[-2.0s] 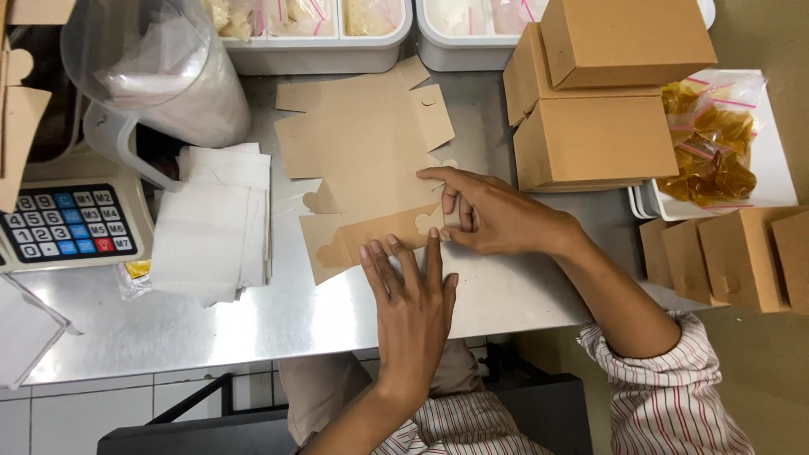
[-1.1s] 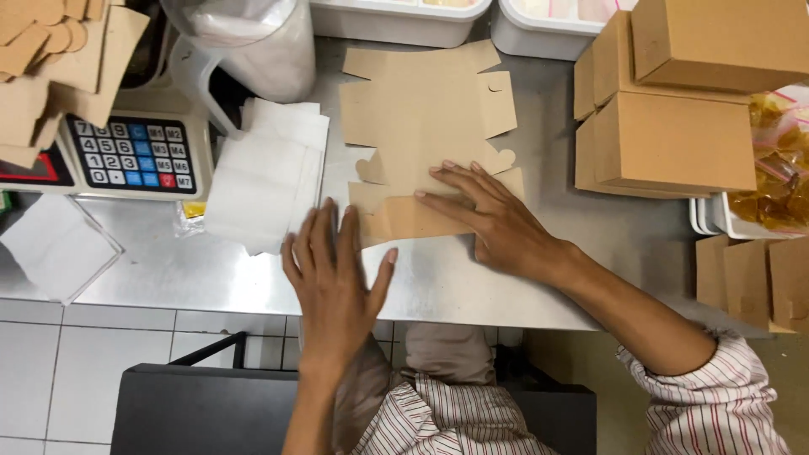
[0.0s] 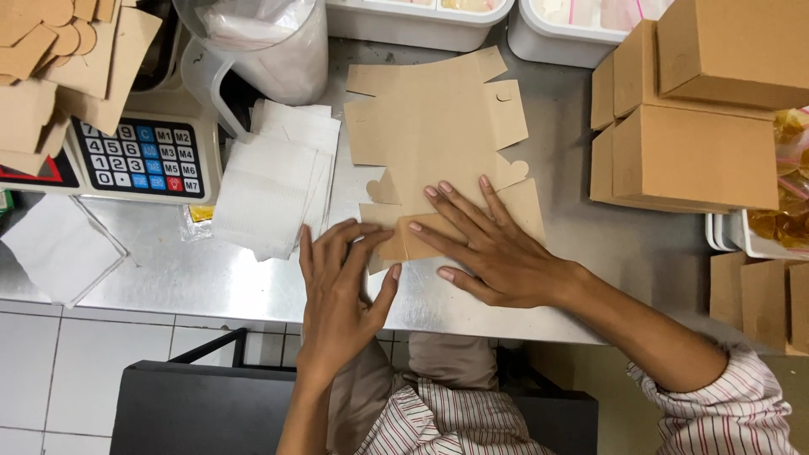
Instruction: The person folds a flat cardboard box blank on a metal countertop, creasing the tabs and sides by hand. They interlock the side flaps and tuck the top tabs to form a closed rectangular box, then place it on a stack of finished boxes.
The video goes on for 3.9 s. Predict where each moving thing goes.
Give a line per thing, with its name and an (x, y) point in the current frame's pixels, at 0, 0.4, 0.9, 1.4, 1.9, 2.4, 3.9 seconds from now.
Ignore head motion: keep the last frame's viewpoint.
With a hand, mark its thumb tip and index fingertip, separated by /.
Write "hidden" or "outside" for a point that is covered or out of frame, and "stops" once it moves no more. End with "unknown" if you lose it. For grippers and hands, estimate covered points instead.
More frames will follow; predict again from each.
left hand: (399, 270)/(393, 233) (421, 281)/(413, 253) (394, 231)/(395, 220) (404, 255)/(396, 220) (400, 245)/(391, 209) (400, 237)/(390, 206) (397, 272)/(413, 286)
right hand: (440, 271)/(407, 231) (441, 271)/(415, 221) (439, 271)/(416, 237) (440, 271)/(418, 237) (440, 271)/(418, 237) (441, 271)/(419, 239) (540, 244)/(490, 211)

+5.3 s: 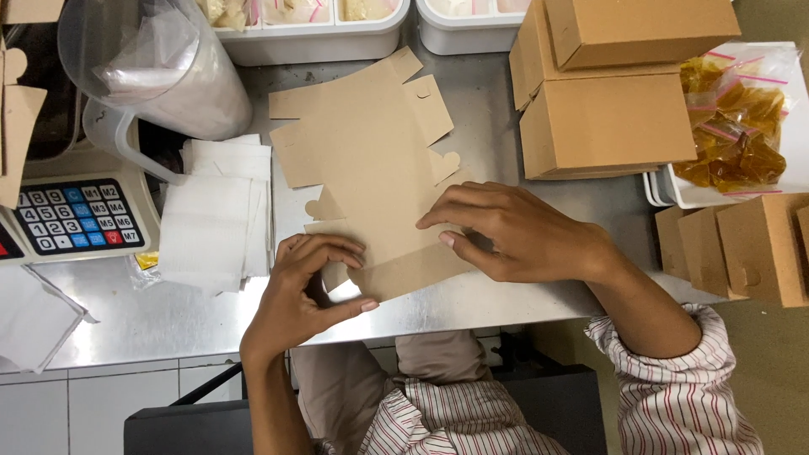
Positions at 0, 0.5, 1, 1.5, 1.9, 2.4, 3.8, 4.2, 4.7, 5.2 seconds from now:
brown cardboard box blank: (373, 177) (362, 170) (375, 168) (397, 196) (359, 200) (351, 196) (356, 201) (355, 204) (355, 205) (367, 209)
left hand: (377, 305)/(361, 270) (362, 276)/(348, 265) (339, 287)/(358, 248) (381, 291)/(381, 296) (370, 258)/(368, 248) (399, 246)/(403, 239) (420, 262)/(424, 259) (417, 264)/(421, 254) (422, 269)/(427, 255) (430, 284)/(434, 280)
right hand: (447, 235)/(422, 230) (411, 284)/(398, 244) (430, 250)/(418, 265) (456, 256)/(450, 259) (432, 254)/(424, 236) (424, 241)/(426, 244) (434, 266)/(408, 231) (433, 270)/(420, 250) (436, 267)/(437, 256) (469, 184)/(455, 153)

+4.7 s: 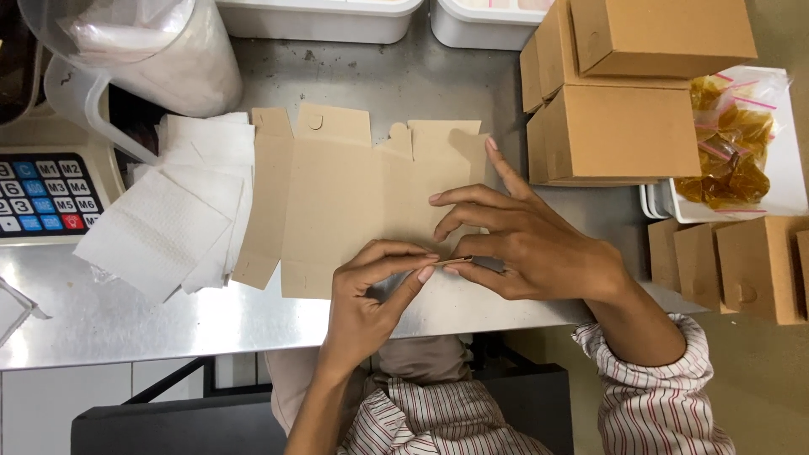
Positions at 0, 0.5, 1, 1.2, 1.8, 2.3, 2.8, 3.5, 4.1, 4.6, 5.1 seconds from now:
brown cardboard box blank: (363, 202) (375, 208) (396, 215) (430, 232) (399, 192) (369, 178) (359, 192) (374, 181) (371, 173) (373, 165) (377, 163)
left hand: (431, 274)/(437, 259) (437, 290)/(444, 287) (444, 325)/(447, 333) (430, 374)/(422, 387) (294, 257)/(294, 264) (380, 302)/(369, 269) (311, 294)/(308, 283) (295, 301)/(305, 294) (345, 291)/(309, 282) (344, 279)/(324, 245) (352, 276)/(330, 252)
right hand: (446, 273)/(446, 261) (496, 191)/(479, 156) (562, 167)/(568, 92) (572, 167)/(606, 82) (490, 240)/(464, 245) (389, 265)/(382, 259) (376, 324)/(355, 295) (346, 253)/(338, 257) (344, 261)/(321, 254) stops

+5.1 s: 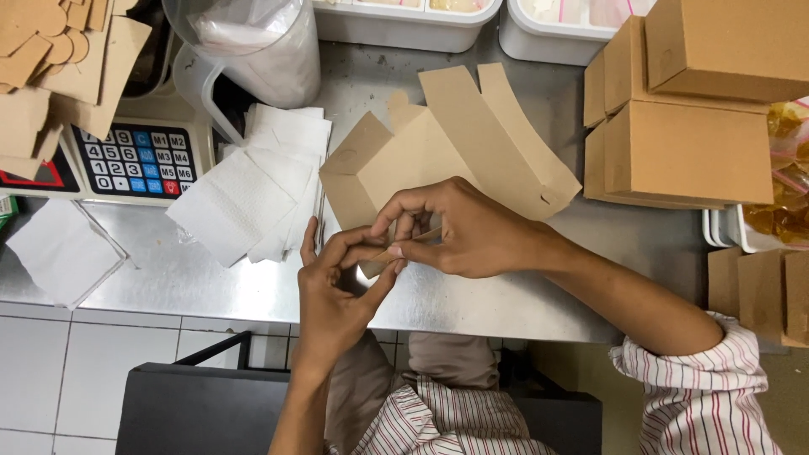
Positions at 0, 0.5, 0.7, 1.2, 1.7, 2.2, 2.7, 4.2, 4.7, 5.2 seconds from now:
brown cardboard box blank: (436, 162) (442, 159) (438, 160) (440, 159) (444, 163) (447, 160) (449, 159) (486, 120) (501, 108) (413, 147)
left hand: (399, 266)/(383, 240) (400, 262)/(385, 244) (404, 257)/(388, 248) (409, 258)/(390, 249) (407, 259)/(391, 243) (411, 262)/(403, 240) (408, 262)/(405, 241) (432, 228)/(420, 209) (474, 196)/(480, 180) (452, 195)/(446, 171)
right hand: (399, 248)/(378, 240) (400, 250)/(381, 243) (416, 242)/(398, 238) (421, 243)/(395, 233) (414, 247)/(391, 234) (420, 245)/(393, 232) (425, 242)/(401, 232) (501, 161)/(496, 129) (484, 188)/(494, 146) (490, 174)/(497, 169)

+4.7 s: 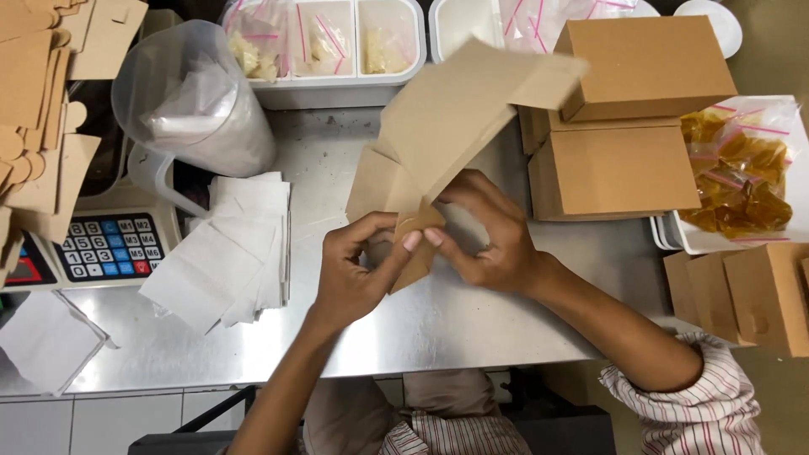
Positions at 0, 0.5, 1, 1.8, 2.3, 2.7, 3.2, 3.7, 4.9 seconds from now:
brown cardboard box blank: (430, 158) (363, 199) (369, 198) (385, 222) (383, 233) (372, 225) (374, 228) (373, 226) (376, 207)
left hand: (420, 240)/(423, 224) (405, 238)/(397, 217) (409, 223)/(402, 205) (370, 223)/(366, 212) (366, 230)/(362, 220) (362, 232)/(359, 223) (361, 237)/(357, 230) (397, 228)/(390, 216) (394, 243)/(383, 218)
right hand: (427, 231)/(429, 193) (430, 219)/(435, 213) (436, 226)/(448, 227) (449, 225)/(469, 225) (454, 222)/(472, 221) (433, 230)/(455, 221) (445, 225)/(467, 227) (448, 220)/(459, 227) (423, 225)/(414, 210)

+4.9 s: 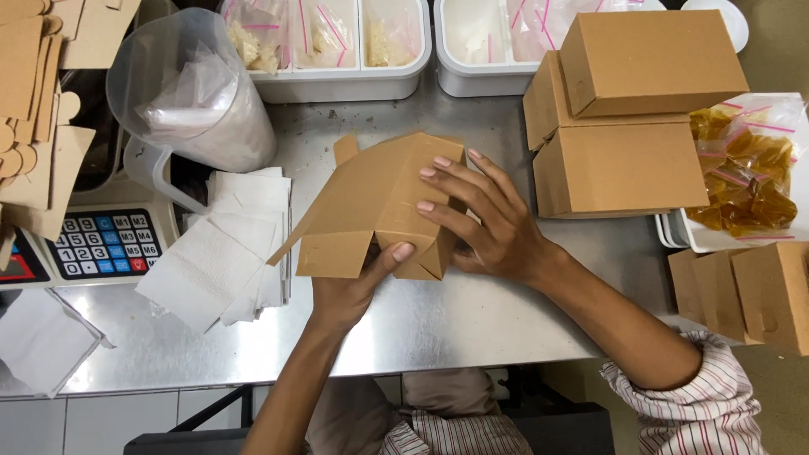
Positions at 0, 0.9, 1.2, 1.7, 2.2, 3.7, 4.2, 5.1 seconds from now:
brown cardboard box blank: (379, 205) (423, 221) (410, 195) (387, 182) (400, 191) (391, 202) (387, 200) (377, 200)
left hand: (397, 242)/(386, 217) (388, 294)/(404, 225) (444, 270)/(441, 268) (385, 239)/(393, 240) (414, 241)/(418, 245) (414, 250)/(404, 223) (412, 245)/(400, 217) (433, 250)/(435, 243)
right hand: (427, 223)/(418, 209) (433, 255)/(463, 176) (453, 231)/(457, 153) (443, 244)/(436, 214) (439, 245)/(454, 240) (443, 230)/(446, 228) (434, 231)/(434, 227) (465, 192)/(442, 176)

